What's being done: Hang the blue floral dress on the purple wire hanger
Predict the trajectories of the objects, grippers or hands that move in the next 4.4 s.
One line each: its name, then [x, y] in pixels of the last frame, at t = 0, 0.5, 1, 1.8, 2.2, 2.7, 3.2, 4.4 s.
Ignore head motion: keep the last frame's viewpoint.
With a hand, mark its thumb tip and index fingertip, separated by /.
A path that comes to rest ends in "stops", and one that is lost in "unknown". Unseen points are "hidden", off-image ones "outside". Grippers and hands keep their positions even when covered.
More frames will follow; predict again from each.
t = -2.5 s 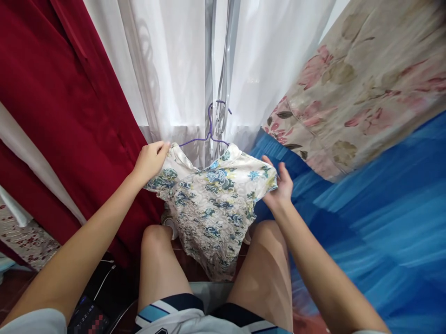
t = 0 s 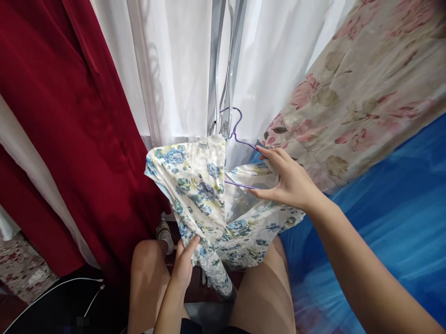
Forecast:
blue floral dress: [209, 206] [207, 202] [218, 220] [225, 211] [225, 209] [225, 207] [231, 215] [248, 208]
purple wire hanger: [235, 153] [233, 148] [230, 165] stops
left hand: [198, 237]/[191, 226] [199, 238]/[191, 225] [199, 249]/[197, 243] [214, 255]/[210, 243] [228, 253]/[230, 259] [230, 237]/[228, 230] [233, 176]/[237, 174] [210, 209]/[211, 212]
right hand: [250, 188]/[256, 145] [248, 183]/[255, 141] [255, 220]/[264, 200] [227, 248]/[230, 261] [237, 216]/[240, 229] [234, 169]/[235, 179] [242, 176]/[244, 186] [245, 226]/[247, 228]

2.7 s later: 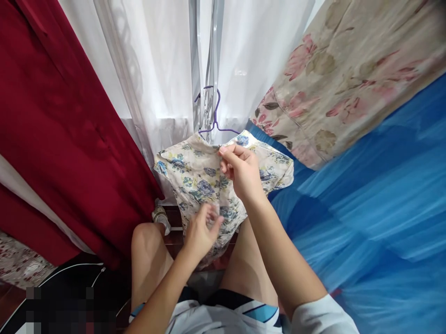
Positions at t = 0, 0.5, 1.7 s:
blue floral dress: [213, 188] [217, 195] [237, 187]
left hand: [219, 216]/[217, 209] [220, 155]/[224, 153] [199, 191]/[200, 194]
right hand: [220, 147]/[222, 157] [228, 154]/[232, 165] [234, 205]/[237, 206]

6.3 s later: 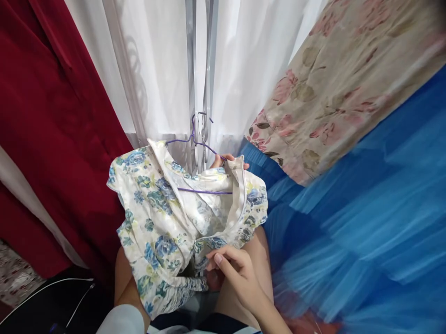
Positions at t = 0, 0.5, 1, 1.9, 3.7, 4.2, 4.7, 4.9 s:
blue floral dress: [183, 218] [172, 211] [174, 211] [192, 207] [200, 232] [221, 246] [213, 209] [200, 216]
right hand: [216, 255]/[208, 264] [193, 229]/[194, 229] [197, 234]/[201, 243] [196, 220]/[196, 227] [209, 228]/[210, 231] [230, 221]/[230, 223] [218, 155]/[224, 161] [216, 162]/[214, 162]

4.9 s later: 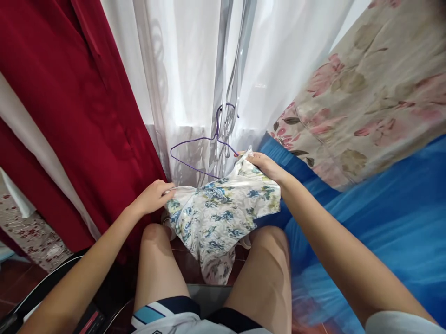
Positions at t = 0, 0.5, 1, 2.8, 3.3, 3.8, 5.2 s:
blue floral dress: [220, 212] [217, 195] [218, 203] [209, 192] [211, 196] [213, 209] [228, 198]
purple wire hanger: [210, 154] [212, 146] [215, 144] [239, 137] [240, 139] [240, 151] [240, 151]
left hand: [176, 191]/[173, 197] [169, 141]/[172, 139] [190, 143]/[181, 154] [174, 184]/[176, 176] [185, 198]/[181, 190] [186, 225]/[181, 215] [229, 238]/[229, 240]
right hand: [241, 157]/[238, 157] [244, 158]/[240, 160] [275, 174]/[253, 174] [275, 174]/[273, 144] [280, 176]/[276, 142] [240, 226]/[244, 213] [233, 236]/[235, 247]

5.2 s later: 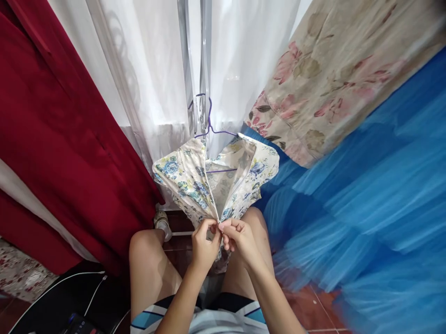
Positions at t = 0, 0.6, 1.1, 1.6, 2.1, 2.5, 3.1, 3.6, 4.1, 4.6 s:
blue floral dress: [213, 190] [208, 194] [215, 197] [221, 190] [235, 186] [234, 215] [236, 232] [204, 214] [195, 199] [197, 206]
left hand: [218, 228]/[218, 230] [213, 231]/[213, 234] [216, 157]/[219, 155] [148, 174]/[151, 179] [232, 205]/[235, 205] [236, 192]/[245, 197] [203, 212]/[196, 222] [138, 189]/[149, 185] [145, 165]/[154, 165] [172, 146]/[177, 142]
right hand: [219, 225]/[223, 235] [215, 154]/[218, 160] [218, 162]/[222, 168] [227, 194]/[228, 200] [225, 209]/[211, 212] [248, 221]/[239, 241] [272, 206]/[273, 209] [241, 167]/[239, 165] [240, 171]/[241, 178] [241, 182]/[234, 184]

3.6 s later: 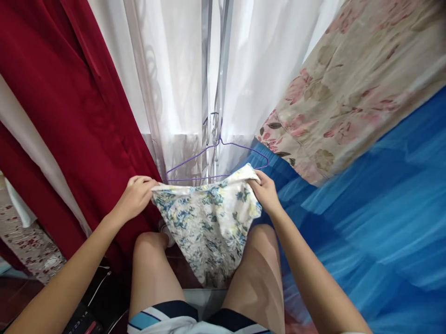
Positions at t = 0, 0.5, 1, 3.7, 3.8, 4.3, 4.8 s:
blue floral dress: [209, 221] [202, 205] [203, 212] [192, 219] [192, 213] [189, 206] [200, 202]
purple wire hanger: [219, 160] [219, 160] [222, 162] hidden hidden [206, 158] [206, 158]
left hand: [152, 190]/[162, 188] [160, 170]/[167, 170] [186, 155]/[191, 152] unknown
right hand: [248, 179]/[246, 177] [246, 183]/[248, 190] [247, 194]/[240, 195] [217, 247]/[211, 255] [216, 241]/[212, 240] [206, 231]/[209, 242] [206, 236]/[211, 247]

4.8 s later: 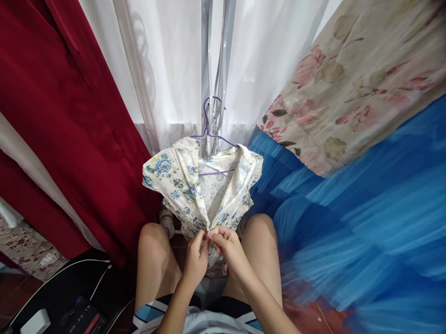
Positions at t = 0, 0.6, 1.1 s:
left hand: [210, 238]/[214, 239] [205, 227]/[207, 228] [200, 152]/[199, 156]
right hand: [210, 230]/[215, 242] [216, 156]/[217, 160] [208, 166]/[215, 173]

